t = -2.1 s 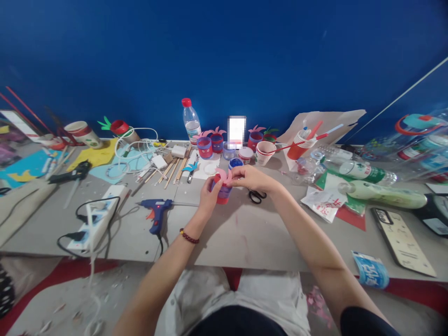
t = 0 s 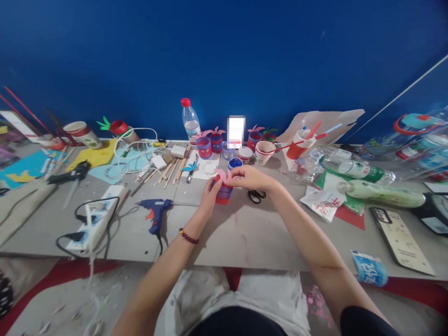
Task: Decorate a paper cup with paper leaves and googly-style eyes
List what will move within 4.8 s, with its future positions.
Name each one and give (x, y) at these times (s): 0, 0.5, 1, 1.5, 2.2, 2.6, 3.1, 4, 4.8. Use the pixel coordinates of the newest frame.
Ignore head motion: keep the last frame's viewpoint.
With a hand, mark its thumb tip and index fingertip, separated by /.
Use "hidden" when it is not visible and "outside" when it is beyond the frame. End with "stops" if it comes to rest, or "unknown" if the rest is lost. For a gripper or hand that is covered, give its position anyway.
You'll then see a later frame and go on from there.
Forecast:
red and purple painted paper cup: (224, 191) (223, 191) (226, 190) (240, 192) (230, 180) stops
pink paper leaves: (224, 176) (225, 176) (230, 173) (245, 171) (241, 166) (237, 163) stops
left hand: (222, 178)/(224, 179) (213, 175)/(223, 177) (211, 176)/(227, 177) (204, 201)/(236, 178) (228, 190)/(228, 177) (228, 189)/(226, 177) (227, 186)/(228, 178) (224, 183)/(228, 177) (224, 182)/(229, 178)
right hand: (226, 184)/(231, 185) (226, 181)/(232, 185) (232, 181)/(236, 183) (251, 180)/(251, 181) (242, 177)/(244, 177) (235, 172)/(236, 174) stops

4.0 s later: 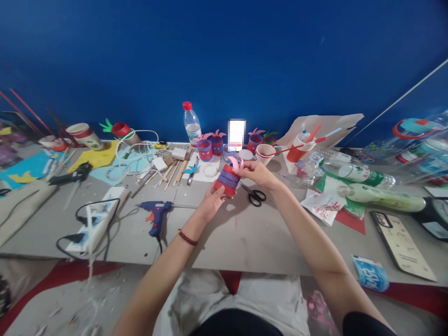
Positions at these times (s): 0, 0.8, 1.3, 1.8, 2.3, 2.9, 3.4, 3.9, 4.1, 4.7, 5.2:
red and purple painted paper cup: (228, 181) (227, 182) (227, 182) (227, 182) (225, 181) (237, 187) (235, 184) (246, 173) (253, 173) (253, 174) (250, 178)
pink paper leaves: (235, 164) (234, 165) (234, 166) (234, 166) (234, 166) (255, 181) (247, 172) hidden hidden hidden hidden
left hand: (225, 186)/(229, 180) (225, 185)/(230, 181) (223, 183)/(230, 180) (221, 182)/(228, 181) (224, 185)/(226, 179) (241, 201)/(231, 178) (238, 197)/(227, 176) (226, 203)/(228, 172) (210, 200)/(233, 176) (222, 184)/(219, 194) (214, 178)/(211, 198)
right hand: (234, 171)/(237, 175) (232, 173)/(238, 176) (235, 174)/(238, 177) (232, 175)/(233, 177) (233, 174)/(234, 174) (248, 160)/(244, 168) (245, 177)/(241, 168) (253, 171)/(249, 164) (257, 171)/(253, 161) (255, 170)/(250, 160) (252, 171)/(248, 163)

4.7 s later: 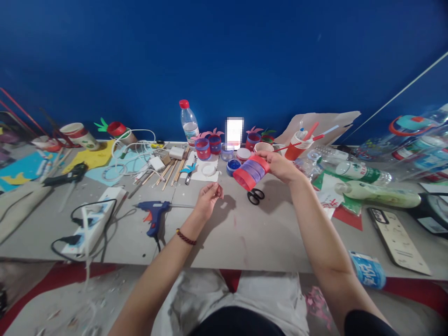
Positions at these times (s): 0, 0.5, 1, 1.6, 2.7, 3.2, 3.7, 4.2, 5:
red and purple painted paper cup: (251, 173) (248, 177) (248, 177) (246, 179) (243, 183) (242, 185) (241, 188) stops
left hand: (220, 183)/(218, 193) (212, 177)/(209, 197) (209, 179)/(212, 195) (206, 198)/(217, 201) (214, 176)/(211, 193) (221, 182)/(214, 197) (221, 182)/(220, 192) (225, 185)/(215, 201) (228, 189)/(218, 201)
right hand: (253, 169)/(248, 158) (250, 170)/(246, 161) (251, 168)/(246, 160) (249, 168)/(245, 161) (247, 171)/(242, 165) (246, 172)/(241, 164) (243, 173)/(238, 167) stops

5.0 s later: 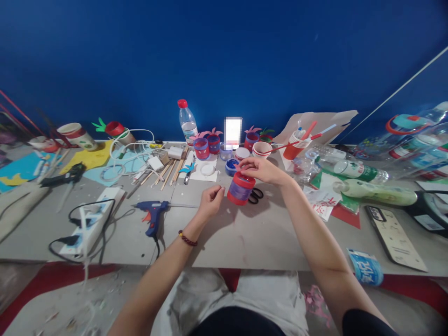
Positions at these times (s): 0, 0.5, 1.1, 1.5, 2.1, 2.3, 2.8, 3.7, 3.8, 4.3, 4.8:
red and purple painted paper cup: (241, 189) (241, 188) (241, 188) (242, 189) (245, 186) (245, 185) (242, 186) (237, 183) (236, 182) (242, 177) (259, 176)
left hand: (227, 188)/(217, 200) (215, 179)/(213, 194) (217, 181)/(209, 196) (206, 175)/(212, 195) (225, 187)/(229, 190) (226, 191)/(228, 187) (234, 198)/(230, 176) (229, 193)/(226, 175) (228, 192)/(225, 175) (207, 178)/(224, 173) (197, 176)/(227, 172)
right hand: (241, 172)/(237, 167) (241, 171)/(237, 167) (241, 172)/(238, 167) (241, 172)/(238, 167) (245, 169)/(241, 165) (244, 170)/(241, 166) (241, 171)/(241, 171) (248, 159)/(253, 164) (247, 162)/(250, 167) (250, 173)/(248, 175) (264, 176)/(267, 182)

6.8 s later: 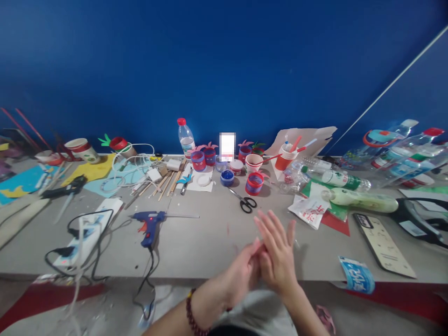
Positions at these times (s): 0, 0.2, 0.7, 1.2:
left hand: (260, 242)/(282, 234) (292, 320)/(308, 318) (260, 228)/(260, 227) (255, 222)/(256, 221)
right hand: (254, 248)/(251, 218) (312, 222)/(302, 208) (323, 147)/(318, 145) unknown

